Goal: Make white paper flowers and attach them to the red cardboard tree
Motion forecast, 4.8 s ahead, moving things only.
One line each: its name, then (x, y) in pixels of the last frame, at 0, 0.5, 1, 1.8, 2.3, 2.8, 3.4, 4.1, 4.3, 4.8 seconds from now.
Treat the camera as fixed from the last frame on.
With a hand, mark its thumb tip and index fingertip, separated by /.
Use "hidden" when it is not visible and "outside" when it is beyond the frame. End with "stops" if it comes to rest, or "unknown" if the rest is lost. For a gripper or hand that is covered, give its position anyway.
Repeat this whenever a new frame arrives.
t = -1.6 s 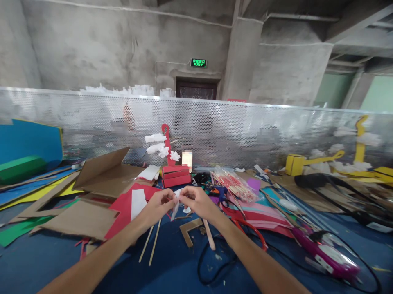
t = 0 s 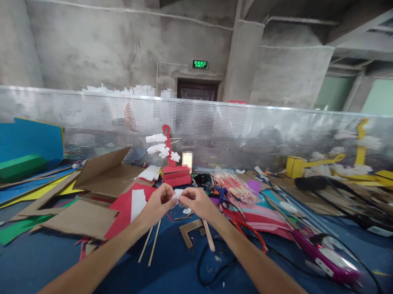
white tissue paper strip: (177, 195) (178, 196) (176, 196) (177, 198) (178, 198) (177, 198) (175, 209) (175, 205) (174, 206) (175, 203)

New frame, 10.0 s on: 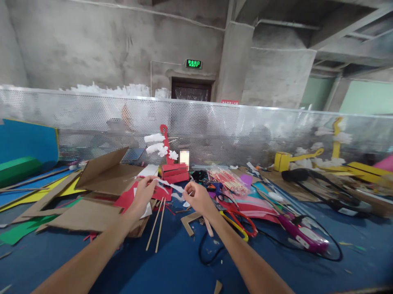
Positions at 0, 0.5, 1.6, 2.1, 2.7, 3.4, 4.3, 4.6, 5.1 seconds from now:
white tissue paper strip: (163, 182) (167, 178) (180, 204) (178, 206) (181, 206) (178, 206) (180, 206) (183, 202) (184, 198)
white tissue paper strip: (177, 194) (180, 225) stops
left hand: (158, 181)/(159, 180) (165, 180)/(165, 183) (176, 203)/(174, 204) (177, 206)/(175, 205) (179, 205)/(175, 208) (178, 207)/(176, 209) (175, 212)/(178, 211) (178, 210)/(179, 209) (183, 208)/(180, 200)
right hand: (185, 193)/(186, 194) (175, 215)/(175, 210) (184, 201)/(181, 198) (179, 207)/(177, 201) (179, 220)/(178, 204) (180, 208)/(178, 208) (182, 203)/(179, 204) (183, 199)/(181, 199) (185, 195)/(183, 194)

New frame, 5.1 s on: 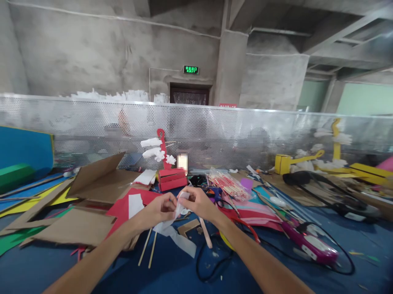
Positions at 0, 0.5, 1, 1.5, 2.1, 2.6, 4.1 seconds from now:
white tissue paper strip: (180, 206) (180, 205) (178, 203) (179, 203) (181, 206) (179, 206) (171, 204)
left hand: (178, 216)/(176, 208) (179, 214)/(176, 203) (177, 207)/(175, 201) (178, 213)/(177, 203) (180, 214)/(178, 200) (178, 213)/(181, 205) (172, 197)/(172, 198)
right hand: (181, 202)/(179, 201) (180, 198)/(180, 199) (180, 195)/(180, 197) (180, 195)/(181, 196) (180, 195)/(181, 198) (180, 195)/(181, 195) (173, 207)/(173, 208)

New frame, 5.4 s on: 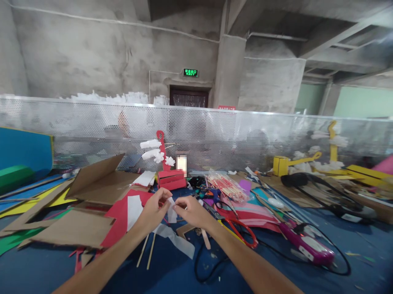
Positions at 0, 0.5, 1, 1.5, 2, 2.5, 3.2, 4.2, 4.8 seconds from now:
white tissue paper strip: (171, 209) (174, 207) (174, 206) (175, 208) (176, 208) (177, 206) (175, 203) stops
left hand: (170, 201)/(172, 197) (170, 200)/(172, 197) (170, 200)/(173, 197) (172, 206)/(174, 205) (174, 206)/(171, 210) (176, 204)/(172, 210) (177, 203)/(173, 209) stops
right hand: (175, 208)/(177, 215) (175, 203)/(175, 206) (175, 203)/(174, 206) (176, 206)/(176, 207) (174, 220)/(173, 204) (175, 210)/(175, 209) (176, 203)/(175, 203) stops

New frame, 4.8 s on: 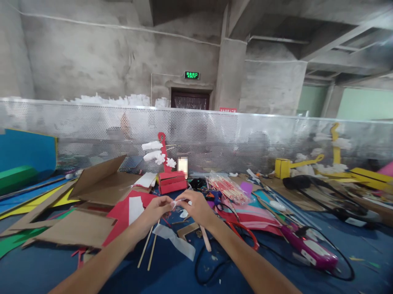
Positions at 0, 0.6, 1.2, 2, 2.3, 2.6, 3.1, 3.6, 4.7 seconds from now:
right hand: (177, 202)/(175, 203) (177, 203)/(174, 203) (177, 201)/(177, 203) (179, 202)/(179, 205) (179, 199)/(179, 207) (179, 197)/(183, 213) (179, 202)/(178, 203) stops

